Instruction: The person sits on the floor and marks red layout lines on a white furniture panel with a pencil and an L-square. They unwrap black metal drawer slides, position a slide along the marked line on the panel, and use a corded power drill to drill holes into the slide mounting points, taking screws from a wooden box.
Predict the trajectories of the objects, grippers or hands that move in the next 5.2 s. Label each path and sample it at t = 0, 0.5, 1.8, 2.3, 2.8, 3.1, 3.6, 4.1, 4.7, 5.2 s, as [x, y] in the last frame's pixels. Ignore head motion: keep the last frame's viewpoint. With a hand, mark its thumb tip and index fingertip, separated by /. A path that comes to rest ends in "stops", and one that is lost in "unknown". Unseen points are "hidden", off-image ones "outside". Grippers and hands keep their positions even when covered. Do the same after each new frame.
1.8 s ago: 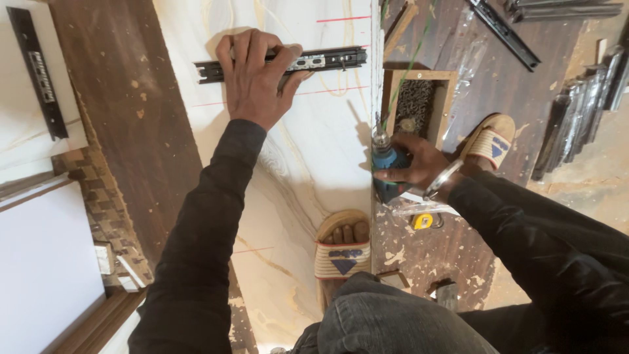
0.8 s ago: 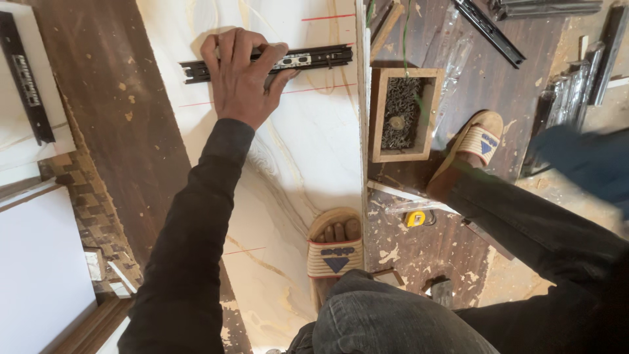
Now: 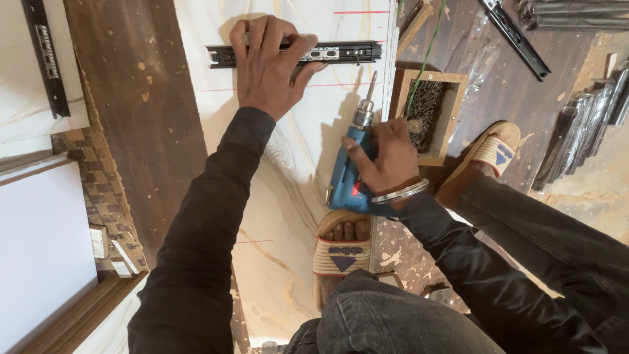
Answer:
left hand: [318, 66]/[310, 46] [319, 65]/[311, 47] [312, 63]/[311, 45] [307, 64]/[310, 44] [304, 66]/[310, 45] [302, 70]/[310, 45] [304, 66]/[310, 45] [306, 63]/[310, 47] [318, 65]/[309, 47] [319, 67]/[310, 49]
right hand: [346, 145]/[374, 140] [374, 81]/[391, 76] [340, 68]/[337, 61] [328, 76]/[321, 68] [316, 84]/[316, 76] [310, 87]/[309, 82] [318, 82]/[316, 76] [331, 78]/[326, 71] [380, 204]/[389, 143] [376, 199]/[387, 154]

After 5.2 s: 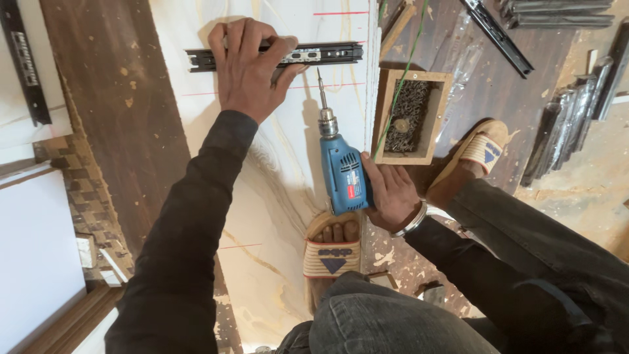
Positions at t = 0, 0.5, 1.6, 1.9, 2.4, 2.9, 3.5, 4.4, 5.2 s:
blue corded power drill: [343, 173] [363, 176] [379, 177] [341, 177] [349, 172] [349, 172] [349, 172] [349, 172] [347, 179]
right hand: [363, 199]/[371, 154] [374, 197]/[384, 152] [397, 208]/[397, 171] [366, 215]/[361, 164] [359, 57]/[349, 51] [382, 48]/[384, 48] [416, 102]/[419, 86] [424, 71]/[420, 63] [284, 108]/[284, 110]

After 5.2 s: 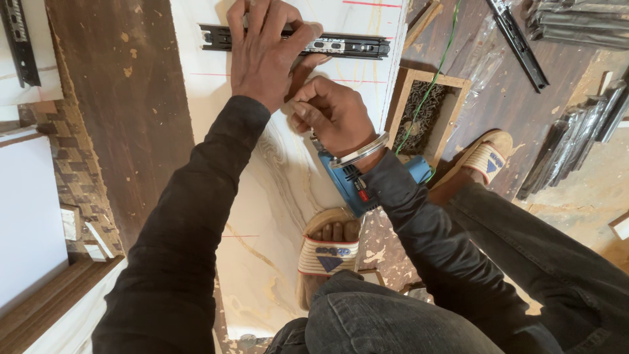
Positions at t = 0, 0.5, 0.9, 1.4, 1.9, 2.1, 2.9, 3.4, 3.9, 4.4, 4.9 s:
blue corded power drill: [352, 184] [357, 174] [357, 173] [354, 177] [360, 172] [392, 174] [493, 130] [505, 106] [453, 139] [411, 145] [472, 144]
right hand: [297, 106]/[296, 107] [345, 67]/[342, 77] [358, 74]/[351, 82] [358, 227]/[377, 171] [377, 194]/[388, 164] [401, 208]/[427, 167] [513, 210]/[507, 124] [517, 183]/[502, 124] [484, 195]/[440, 152] [409, 183]/[394, 158] [457, 174]/[448, 163]

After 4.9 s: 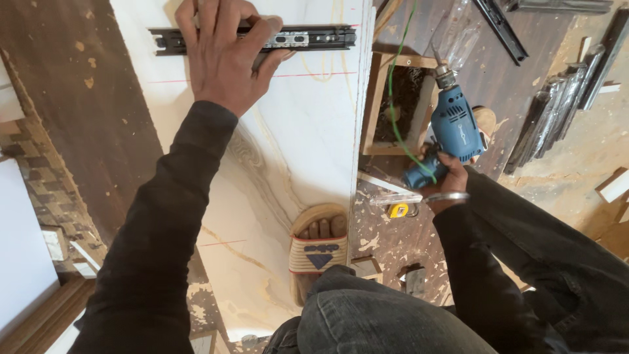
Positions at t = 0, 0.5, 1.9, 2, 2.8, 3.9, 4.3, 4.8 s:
blue corded power drill: [454, 124] [444, 114] [462, 109] [442, 108] [414, 121] stops
black metal drawer slide: [254, 39] [255, 40] [255, 39] [256, 39] [258, 36] [261, 19] stops
left hand: [278, 54]/[270, 33] [280, 55]/[275, 33] [278, 58]/[275, 33] [283, 55]/[276, 32] [287, 51]/[276, 31] [293, 33]/[280, 7] stops
right hand: [440, 156]/[431, 145] [432, 133]/[426, 147] [454, 136]/[456, 136] [429, 127]/[439, 130] [410, 25]/[411, 33] [447, 7]/outside [451, 18]/[446, 1] outside

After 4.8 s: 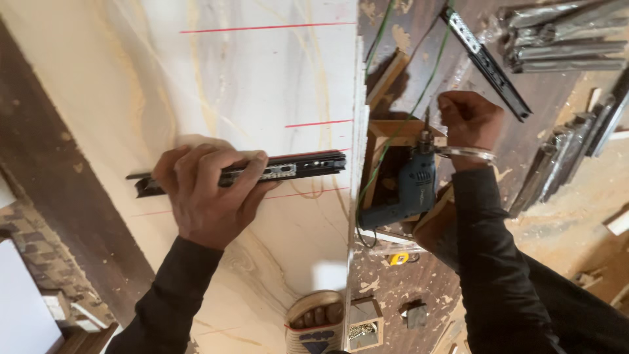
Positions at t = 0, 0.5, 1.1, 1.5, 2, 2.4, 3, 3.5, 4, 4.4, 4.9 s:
blue corded power drill: [416, 184] [416, 184] [416, 184] [411, 173] [412, 169] [413, 166] [545, 133] [530, 125] [507, 150] [503, 144] [495, 158]
black metal drawer slide: [239, 173] [240, 173] [240, 182] [240, 188] [240, 188] [243, 185] stops
left hand: [279, 179]/[261, 160] [280, 180]/[262, 159] [277, 187]/[261, 168] [275, 194]/[261, 178] stops
right hand: [443, 99]/[443, 96] [427, 100]/[428, 100] [439, 134]/[458, 122] [407, 204]/[429, 209] [404, 195]/[405, 197] [412, 187]/[409, 188] [555, 202]/[526, 183] [529, 186]/[528, 172] [488, 214]/[487, 203] [496, 210]/[490, 202] [476, 231]/[478, 212]

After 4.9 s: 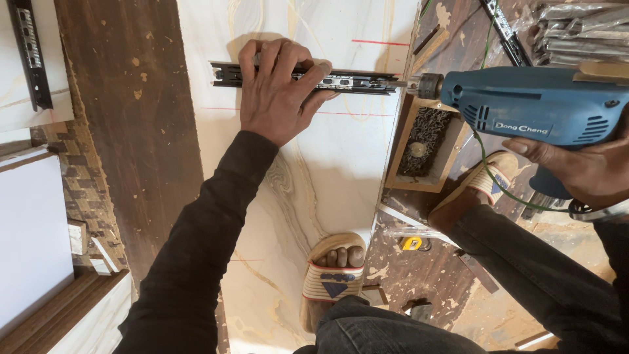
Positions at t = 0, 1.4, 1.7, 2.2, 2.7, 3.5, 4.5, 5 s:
blue corded power drill: [526, 106] [491, 114] [473, 124] [471, 131] [475, 121] [481, 107] [587, 235] [596, 231]
black metal drawer slide: [305, 79] [301, 79] [300, 74] [298, 53] [300, 44] [302, 51] [337, 100] [337, 100]
left hand: [333, 95]/[326, 72] [333, 93]/[324, 72] [334, 90]/[325, 68] [336, 80]/[327, 57] [334, 77]/[327, 52] [337, 81]/[328, 56] [430, 139]/[430, 136] [434, 144]/[440, 139]
right hand: [512, 142]/[512, 131] [503, 154]/[517, 86] [495, 177]/[483, 122] [527, 204]/[474, 116] [529, 194]/[471, 124] [522, 170]/[490, 102] [542, 248]/[598, 211] [547, 240]/[605, 205]

